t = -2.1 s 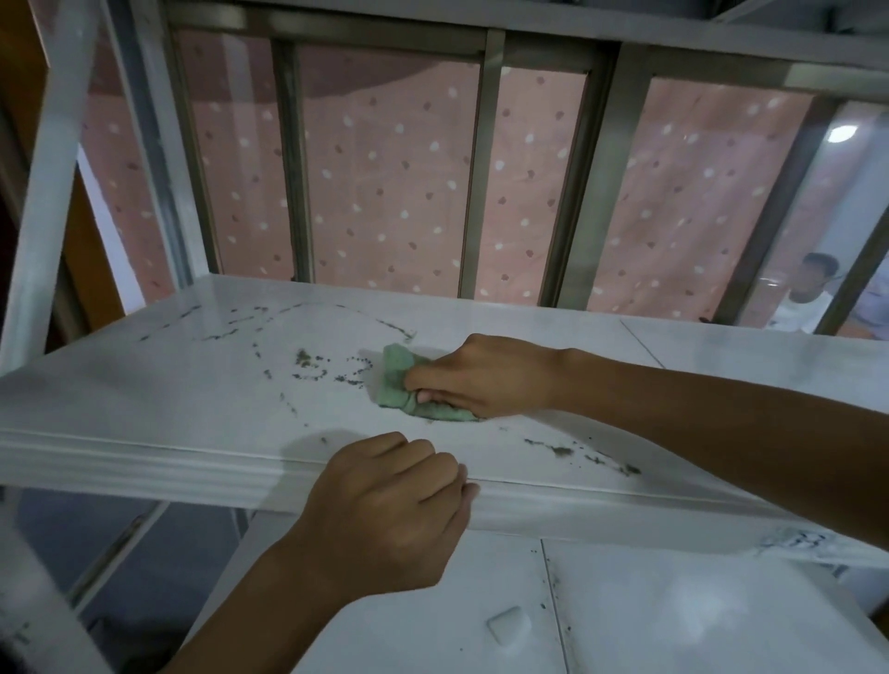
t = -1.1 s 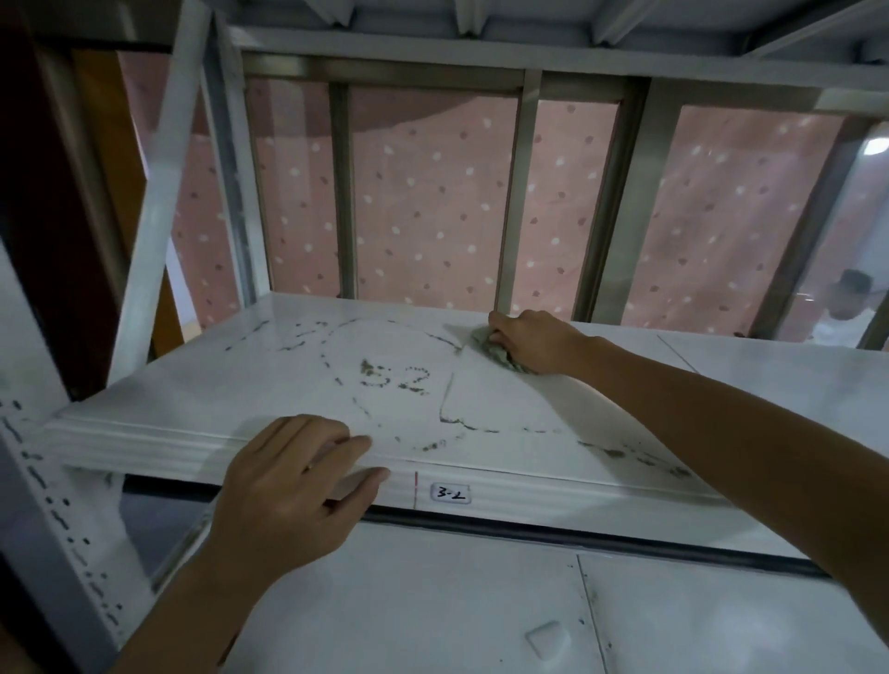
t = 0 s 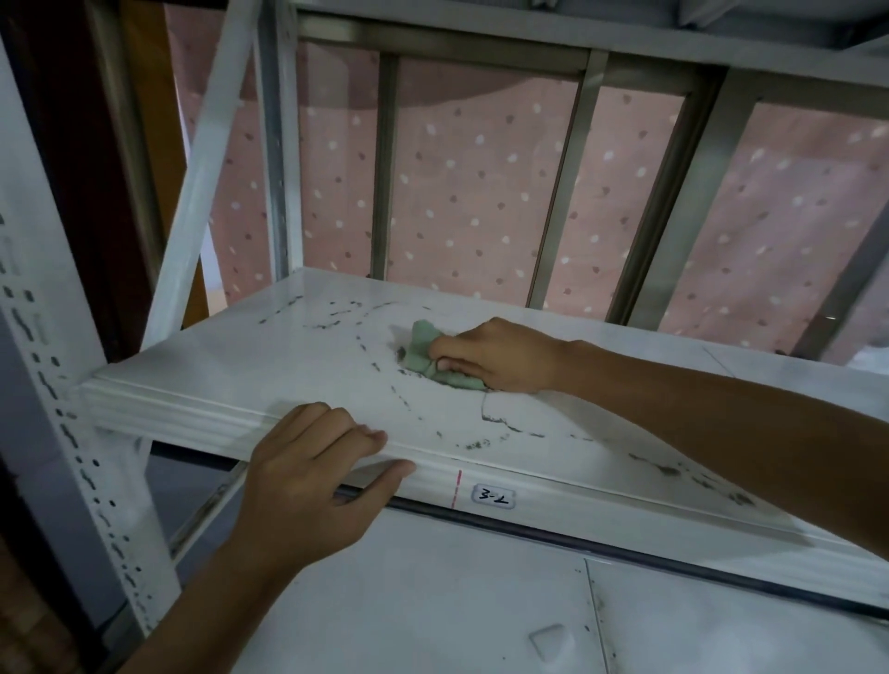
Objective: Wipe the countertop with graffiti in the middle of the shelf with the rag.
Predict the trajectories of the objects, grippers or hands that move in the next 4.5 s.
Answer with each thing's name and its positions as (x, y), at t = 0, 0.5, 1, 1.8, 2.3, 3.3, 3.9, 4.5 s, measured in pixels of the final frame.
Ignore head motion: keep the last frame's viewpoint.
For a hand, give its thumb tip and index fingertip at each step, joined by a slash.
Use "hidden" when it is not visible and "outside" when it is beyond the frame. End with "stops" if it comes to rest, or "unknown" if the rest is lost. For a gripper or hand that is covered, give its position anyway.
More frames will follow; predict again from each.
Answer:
green rag: (431, 359) (430, 379) (479, 326) (387, 300) (354, 331) (389, 351) (406, 306) (334, 298)
left hand: (403, 447)/(372, 434) (405, 447)/(372, 432) (404, 440)/(373, 437) (401, 444)/(377, 440) (399, 442)/(376, 439) (402, 440)/(370, 441) (306, 426)/(263, 402) (306, 424)/(268, 404)
right hand: (446, 353)/(440, 350) (450, 376)/(444, 374) (485, 315)/(485, 307) (390, 297)/(385, 282) (381, 331)/(349, 323) (399, 347)/(393, 338) (406, 296)/(417, 285) (350, 299)/(338, 286)

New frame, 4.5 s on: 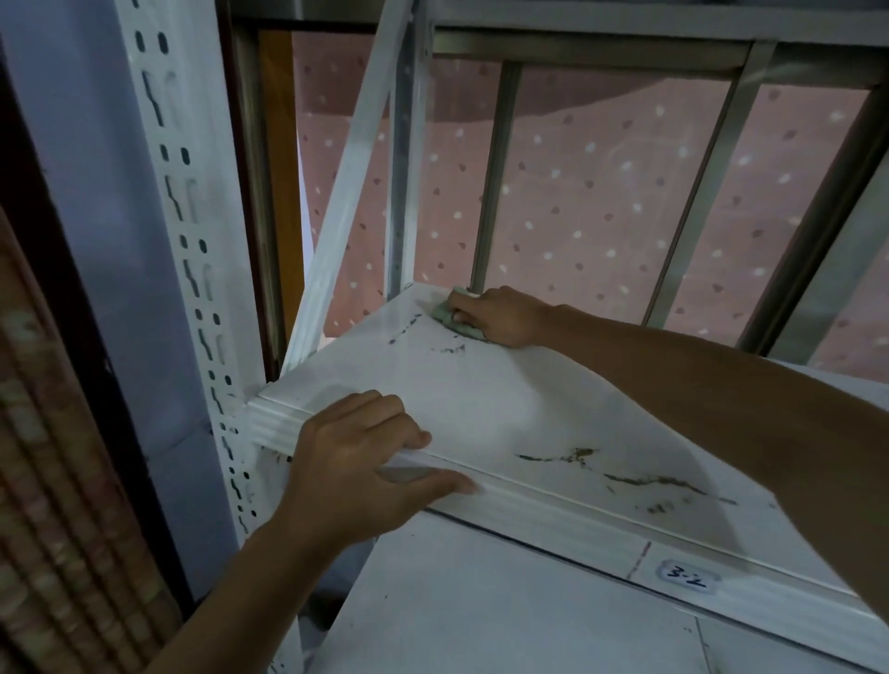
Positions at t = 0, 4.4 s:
green rag: (454, 318) (472, 412)
left hand: (468, 468)/(417, 437) (493, 373)/(474, 367)
right hand: (471, 320)/(457, 306) outside

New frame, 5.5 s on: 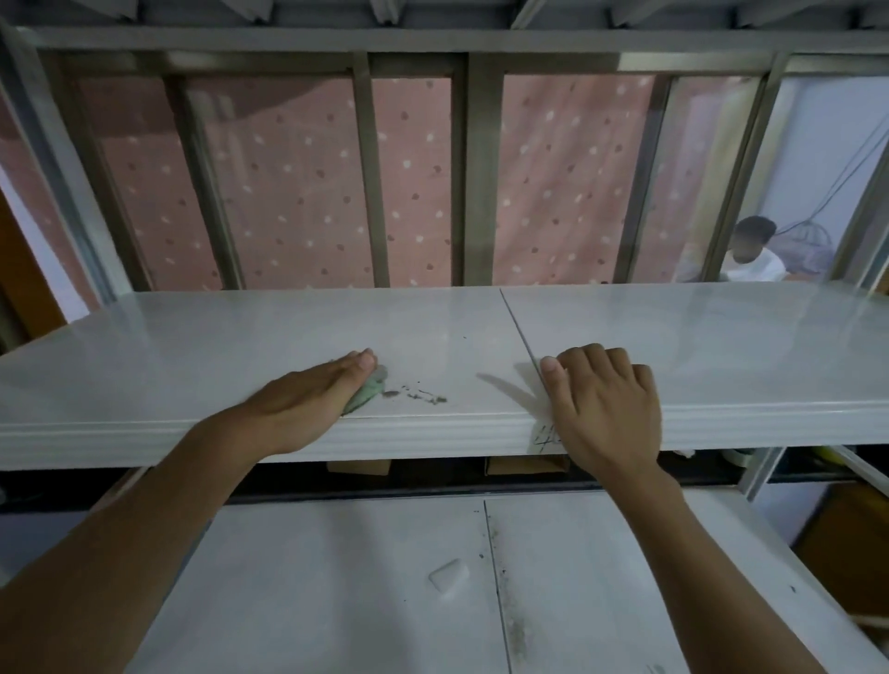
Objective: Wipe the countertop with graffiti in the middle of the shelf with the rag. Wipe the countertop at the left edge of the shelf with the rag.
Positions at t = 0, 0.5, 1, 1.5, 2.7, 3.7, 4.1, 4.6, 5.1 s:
green rag: (364, 389) (447, 401) (530, 526) (503, 436) (516, 405) (466, 405) (416, 408) (254, 415) (29, 423)
left hand: (361, 354)/(374, 350) (448, 373)/(463, 368) (549, 469)/(526, 484) (491, 364)/(486, 427) (393, 392)/(394, 396) (337, 449)/(349, 436) (301, 444)/(315, 440) (51, 449)/(73, 445) outside
right hand: (558, 358)/(566, 382) (556, 357)/(566, 383) (559, 354)/(567, 366) (590, 344)/(572, 369) (556, 392)/(528, 383) (503, 392)/(507, 409) (443, 393)/(456, 419) (272, 396)/(277, 422) (66, 406)/(59, 438)

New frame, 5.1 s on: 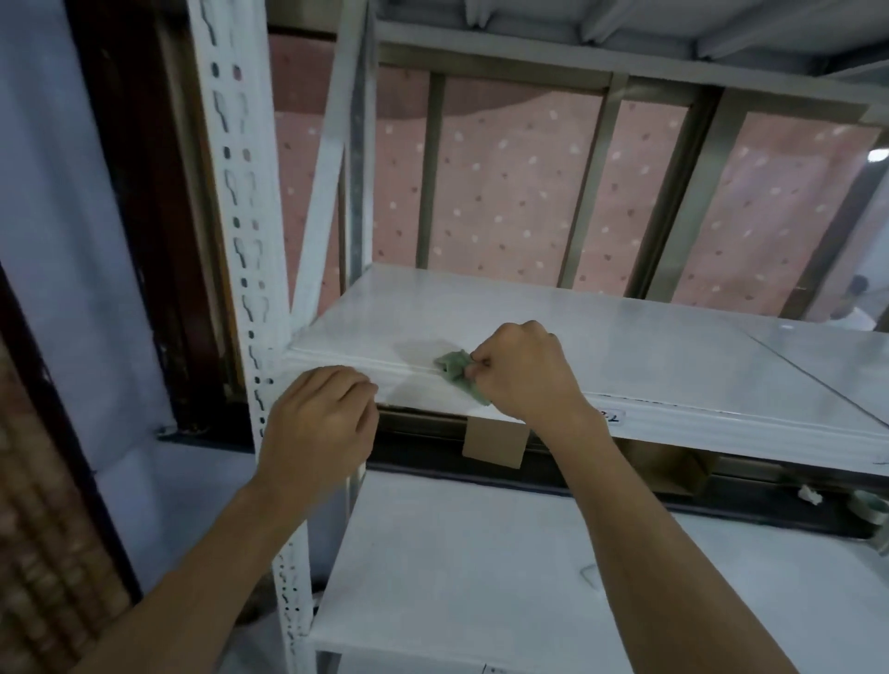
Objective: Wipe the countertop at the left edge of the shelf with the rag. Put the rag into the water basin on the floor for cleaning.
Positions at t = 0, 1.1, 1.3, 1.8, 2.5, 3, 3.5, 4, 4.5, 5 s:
green rag: (460, 371) (464, 340) (600, 345) (816, 374) outside outside outside outside outside outside
left hand: (359, 389)/(365, 390) (431, 385)/(436, 398) (536, 405)/(530, 422) (783, 409)/(744, 428) outside outside outside outside outside outside
right hand: (483, 362)/(498, 389) (482, 332)/(486, 344) (617, 340)/(613, 338) (822, 361)/(817, 357) outside outside outside outside unknown

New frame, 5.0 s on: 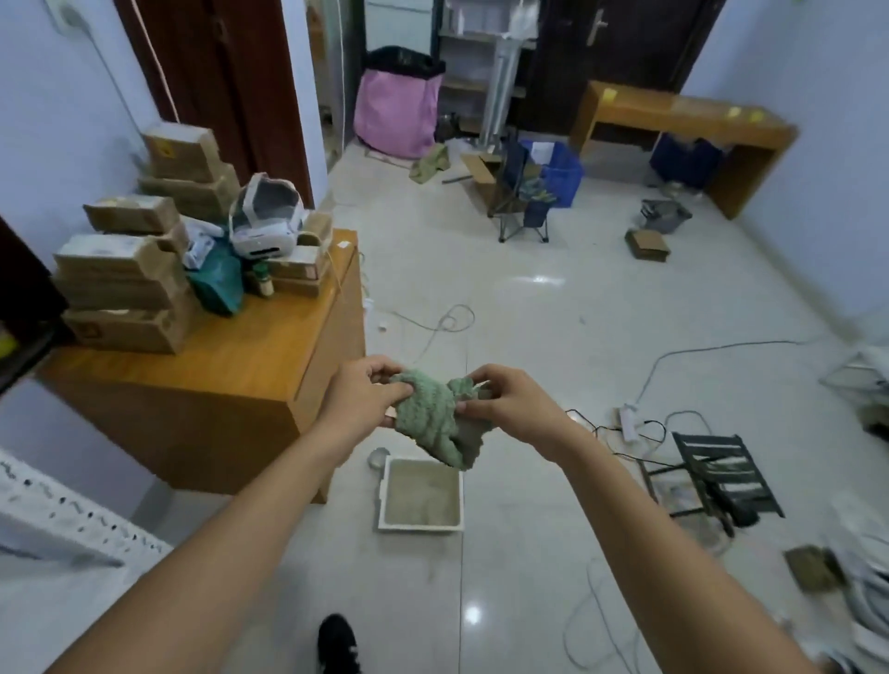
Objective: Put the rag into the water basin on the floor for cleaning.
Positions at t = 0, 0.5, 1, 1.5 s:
green rag: (439, 416) (426, 404) (424, 456) (423, 487)
left hand: (407, 388)/(410, 381) (413, 401)/(409, 397) (412, 456)/(410, 451) (408, 484)/(409, 481)
right hand: (456, 408)/(463, 394) (438, 403)/(441, 395) (434, 452)/(438, 450) (435, 483)/(434, 482)

